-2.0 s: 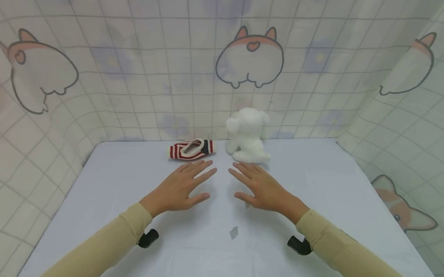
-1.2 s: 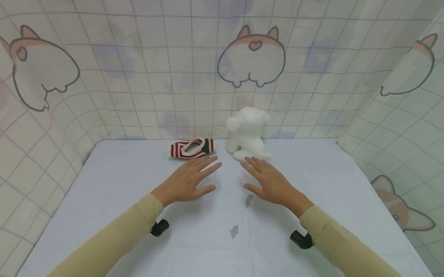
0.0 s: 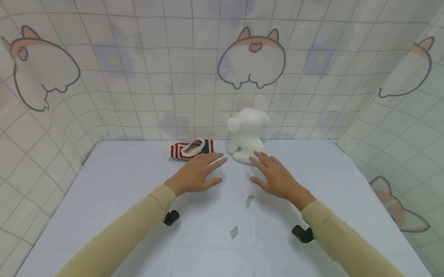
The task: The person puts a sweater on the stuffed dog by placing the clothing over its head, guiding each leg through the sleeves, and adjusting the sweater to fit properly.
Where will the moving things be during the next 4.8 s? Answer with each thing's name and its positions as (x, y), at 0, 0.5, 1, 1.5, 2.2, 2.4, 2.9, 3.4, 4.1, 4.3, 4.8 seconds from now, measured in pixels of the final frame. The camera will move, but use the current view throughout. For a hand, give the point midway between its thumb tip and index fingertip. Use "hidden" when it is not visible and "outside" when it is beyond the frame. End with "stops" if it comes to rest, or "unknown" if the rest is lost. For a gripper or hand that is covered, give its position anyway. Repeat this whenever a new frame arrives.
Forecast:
left hand: (223, 168) (225, 164) (228, 161) (231, 159) (231, 155) (231, 152) (231, 150) (234, 151) (236, 152) (235, 151) (232, 149)

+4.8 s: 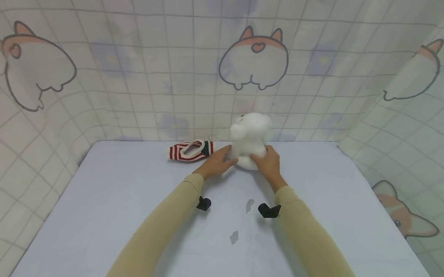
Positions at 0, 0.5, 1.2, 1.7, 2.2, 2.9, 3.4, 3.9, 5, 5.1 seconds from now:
white stuffed dog: (250, 141) (251, 140) (255, 140) (252, 141) (251, 140) (244, 130) (247, 133) (250, 133) stops
left hand: (233, 151) (233, 148) (233, 147) (238, 151) (239, 148) (232, 140) (235, 144) (241, 148) (237, 147) (238, 147)
right hand: (255, 151) (256, 151) (258, 152) (255, 155) (253, 153) (254, 143) (248, 141) (247, 143) (251, 149) (252, 148)

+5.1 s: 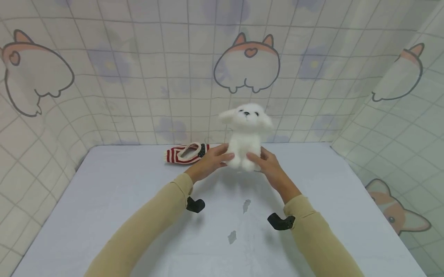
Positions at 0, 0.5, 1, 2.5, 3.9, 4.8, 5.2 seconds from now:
white stuffed dog: (246, 137) (244, 140) (245, 148) (237, 159) stops
left hand: (233, 149) (233, 152) (233, 155) (227, 165) (199, 155) (197, 156) (198, 161)
right hand: (247, 149) (248, 151) (247, 157) (243, 167) (254, 177) (247, 184) (242, 185)

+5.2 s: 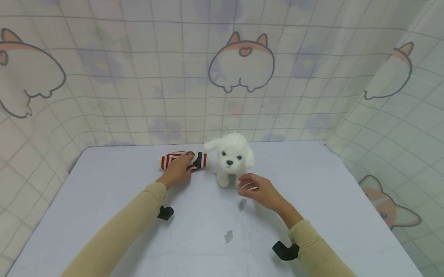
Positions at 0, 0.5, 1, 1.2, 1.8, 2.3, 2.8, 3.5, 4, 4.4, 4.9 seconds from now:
red and white striped sweater: (184, 161) (185, 170) (189, 180) (190, 183) (192, 187) (193, 188) (193, 188) (193, 190) (194, 191) (197, 193) (203, 197)
left hand: (194, 161) (194, 170) (199, 182) (200, 186) (197, 185) (188, 182) (187, 179) (188, 178) (186, 180) (187, 184) (193, 188)
right hand: (237, 184) (230, 186) (225, 187) (225, 187) (219, 187) (210, 186) (202, 183) (197, 178) (198, 181) (203, 183) (208, 185)

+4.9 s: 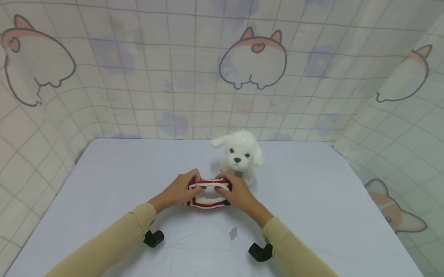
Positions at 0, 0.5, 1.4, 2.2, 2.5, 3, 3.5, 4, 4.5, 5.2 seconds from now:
red and white striped sweater: (210, 193) (213, 191) (220, 192) (228, 178) (233, 172) (236, 164) (238, 159) stops
left hand: (199, 184) (205, 178) (211, 183) (221, 172) (223, 166) (227, 160) (229, 154) (230, 150) (233, 152) (230, 156)
right hand: (215, 182) (217, 181) (225, 189) (232, 176) (240, 170) (244, 161) (248, 158) (248, 153) (248, 152) (246, 155)

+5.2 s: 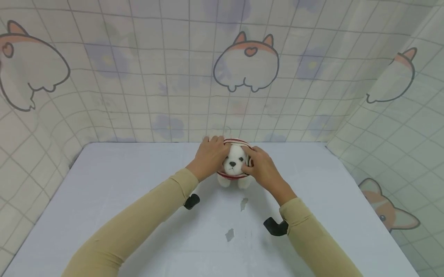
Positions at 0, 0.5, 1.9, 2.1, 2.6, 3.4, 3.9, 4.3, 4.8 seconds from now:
red and white striped sweater: (236, 158) (237, 158) (238, 162) (238, 162) (237, 163) (236, 169) (233, 176) stops

